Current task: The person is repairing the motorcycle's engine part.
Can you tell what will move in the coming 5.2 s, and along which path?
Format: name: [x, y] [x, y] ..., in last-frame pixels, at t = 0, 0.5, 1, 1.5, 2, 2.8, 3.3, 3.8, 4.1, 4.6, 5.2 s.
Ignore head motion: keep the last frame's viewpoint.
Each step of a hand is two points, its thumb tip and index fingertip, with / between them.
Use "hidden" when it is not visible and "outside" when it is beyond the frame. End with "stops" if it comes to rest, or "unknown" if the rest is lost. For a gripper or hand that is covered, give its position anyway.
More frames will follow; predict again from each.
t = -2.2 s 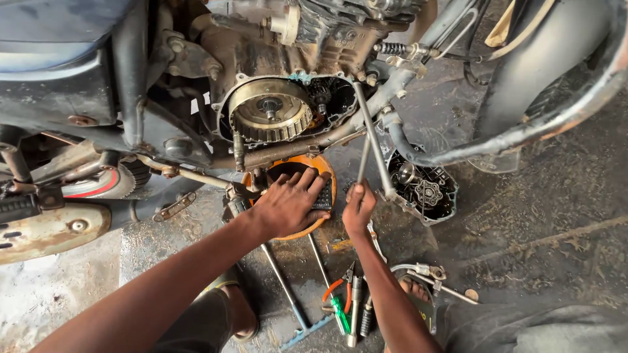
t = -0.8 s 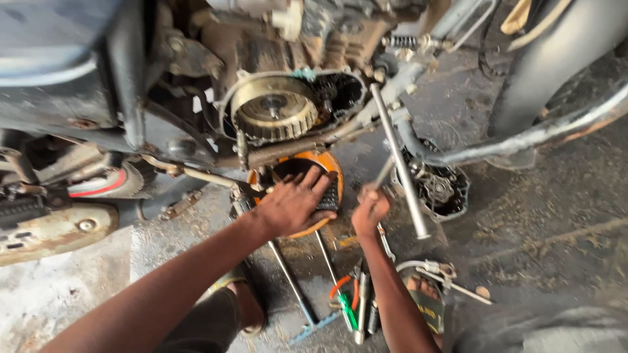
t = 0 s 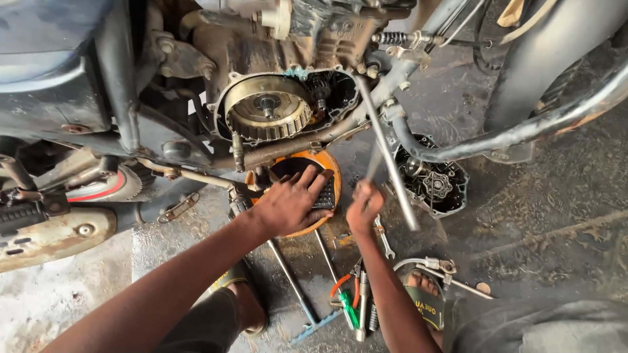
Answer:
silver T-handle socket wrench: [383, 149] [396, 166] [388, 165] [394, 160] [367, 163] [349, 156] [342, 176] [346, 164] [353, 169] [342, 140] [356, 140]
right hand: [371, 190]/[359, 196] [373, 196]/[359, 199] [369, 195]/[357, 201] [369, 190]/[360, 204] [360, 196]/[350, 202] [356, 183]/[355, 186] [352, 186]/[346, 181] [349, 184]/[347, 188] [348, 183]/[348, 180] [356, 175]/[350, 184] [354, 173]/[354, 183]

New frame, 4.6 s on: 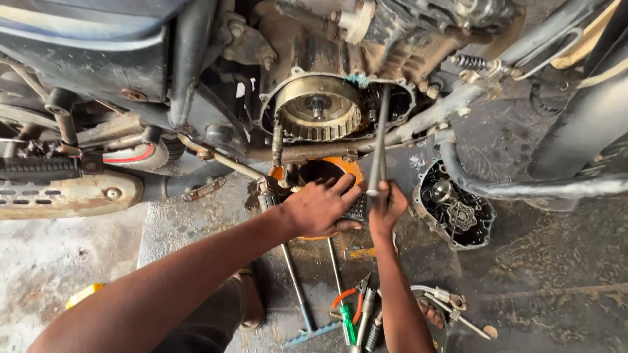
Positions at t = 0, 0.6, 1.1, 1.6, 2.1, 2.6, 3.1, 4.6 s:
silver T-handle socket wrench: [379, 152] [392, 155] [395, 175] [369, 162] [386, 186] [388, 190] [389, 168] [368, 196]
right hand: [387, 189]/[377, 197] [384, 188]/[381, 197] [390, 199]/[382, 201] [376, 199]/[372, 207] [385, 202]/[375, 207] [382, 201]/[379, 204] [384, 197]/[380, 201] [382, 190]/[381, 197]

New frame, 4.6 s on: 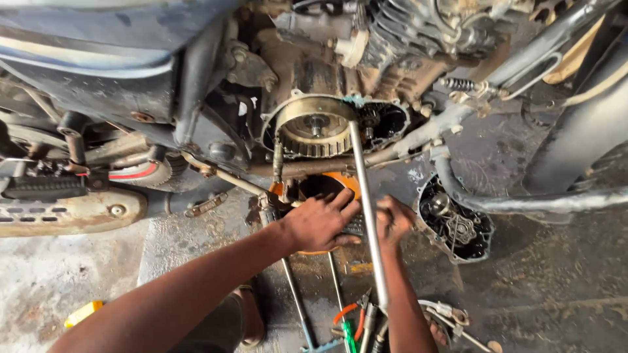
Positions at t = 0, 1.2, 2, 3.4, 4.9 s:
silver T-handle socket wrench: [368, 208] [407, 201] [400, 206] [387, 204] [402, 231]
left hand: [358, 243]/[356, 201] [358, 242]/[360, 197] [359, 245]/[359, 201] [359, 242]/[358, 199] [355, 224]/[358, 182]
right hand: [382, 202]/[381, 209] [385, 206]/[379, 206] [385, 207]/[380, 208] [385, 197]/[380, 207] [408, 247]/[411, 251]

